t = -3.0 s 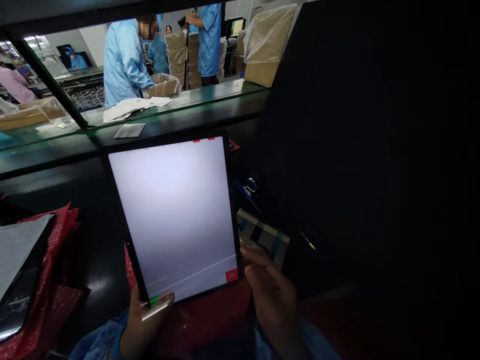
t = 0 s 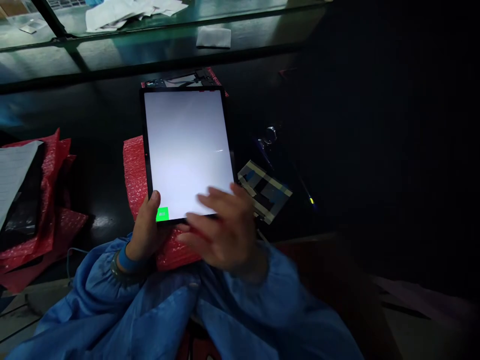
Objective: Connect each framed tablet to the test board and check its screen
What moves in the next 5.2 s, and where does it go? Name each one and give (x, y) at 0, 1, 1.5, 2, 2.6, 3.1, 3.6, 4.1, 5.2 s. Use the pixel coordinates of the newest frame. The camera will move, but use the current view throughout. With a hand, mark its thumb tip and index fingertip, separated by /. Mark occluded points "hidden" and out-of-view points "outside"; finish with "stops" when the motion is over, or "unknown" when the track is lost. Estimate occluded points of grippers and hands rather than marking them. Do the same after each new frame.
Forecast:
black framed tablet screen: (187, 154) (183, 143) hidden hidden (186, 156) (239, 158) (208, 173) (182, 185) (187, 184)
blue pen: (263, 153) (263, 153) (263, 153) (263, 153) (263, 153) (263, 153) (263, 153) (263, 153) (257, 143)
left hand: (161, 185)/(173, 188) (131, 184)/(175, 189) unknown
right hand: (180, 234)/(184, 219) (186, 227)/(183, 223) (191, 252)/(191, 235) (234, 192)/(231, 181) (241, 203)/(251, 177) (304, 190)/(300, 179) unknown

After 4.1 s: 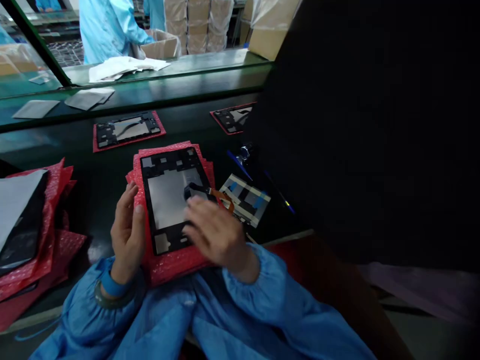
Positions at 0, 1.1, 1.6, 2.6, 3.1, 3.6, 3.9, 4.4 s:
blue pen: (239, 165) (238, 162) (284, 198) (253, 165) (237, 160) (241, 163) stops
left hand: (142, 207)/(139, 186) (185, 191)/(178, 171) (183, 193)/(188, 185) (185, 194)/(186, 182) (183, 194)/(184, 180) (149, 144)/(145, 153) (158, 148)/(150, 157) (157, 145)/(147, 149)
right hand: (183, 229)/(181, 209) (244, 173)/(242, 171) (236, 178)/(239, 179) (225, 173)/(240, 194) (240, 152)/(246, 142) (198, 247)/(193, 219) (197, 241)/(192, 217) (196, 242)/(192, 217)

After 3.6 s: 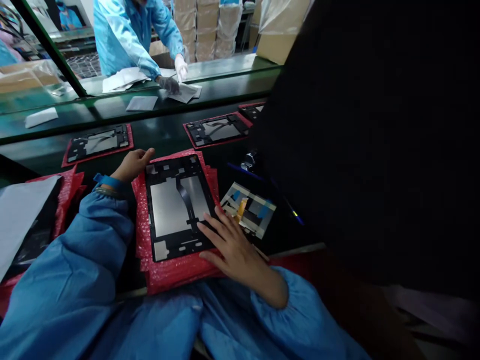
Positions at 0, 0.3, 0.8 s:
left hand: (154, 151)/(151, 160) (163, 155)/(156, 164) (162, 152)/(153, 156)

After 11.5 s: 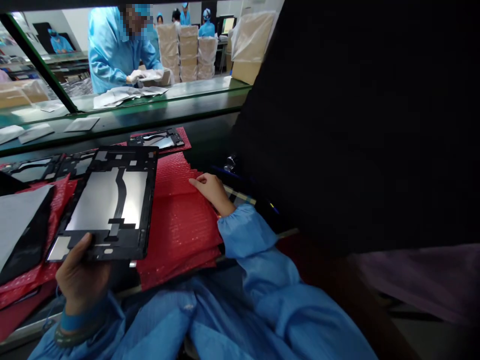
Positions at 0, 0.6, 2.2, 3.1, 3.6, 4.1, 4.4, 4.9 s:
black framed tablet screen: hidden (115, 204) hidden (97, 228) (52, 243) (133, 185) (171, 198) (168, 207)
red bubble wrap sheet: (179, 215) (176, 217) (224, 137) (164, 213) (174, 215) stops
right hand: (190, 180)/(193, 183) (170, 182)/(177, 181) (219, 146)/(212, 152) (162, 215)/(153, 203) (165, 215)/(160, 202) (185, 179)/(150, 181) (191, 192)/(188, 195) (186, 190)/(188, 182)

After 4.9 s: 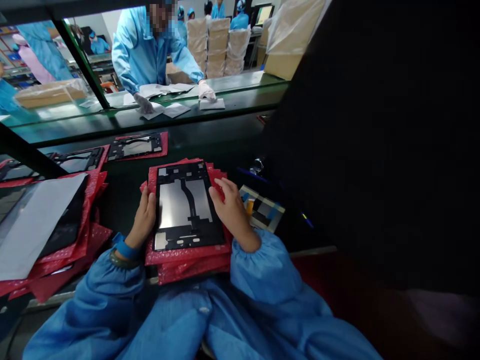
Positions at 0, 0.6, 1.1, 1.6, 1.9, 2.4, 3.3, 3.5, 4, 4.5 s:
left hand: (154, 192)/(149, 183) (166, 192)/(155, 174) (209, 200)/(201, 178) (212, 199)/(216, 184) (219, 198)/(218, 198) (222, 204)/(218, 206) stops
right hand: (208, 188)/(210, 180) (259, 188)/(254, 182) (251, 206)/(259, 196) (248, 197)/(241, 190) (247, 199)/(234, 192) (231, 206)/(233, 205) stops

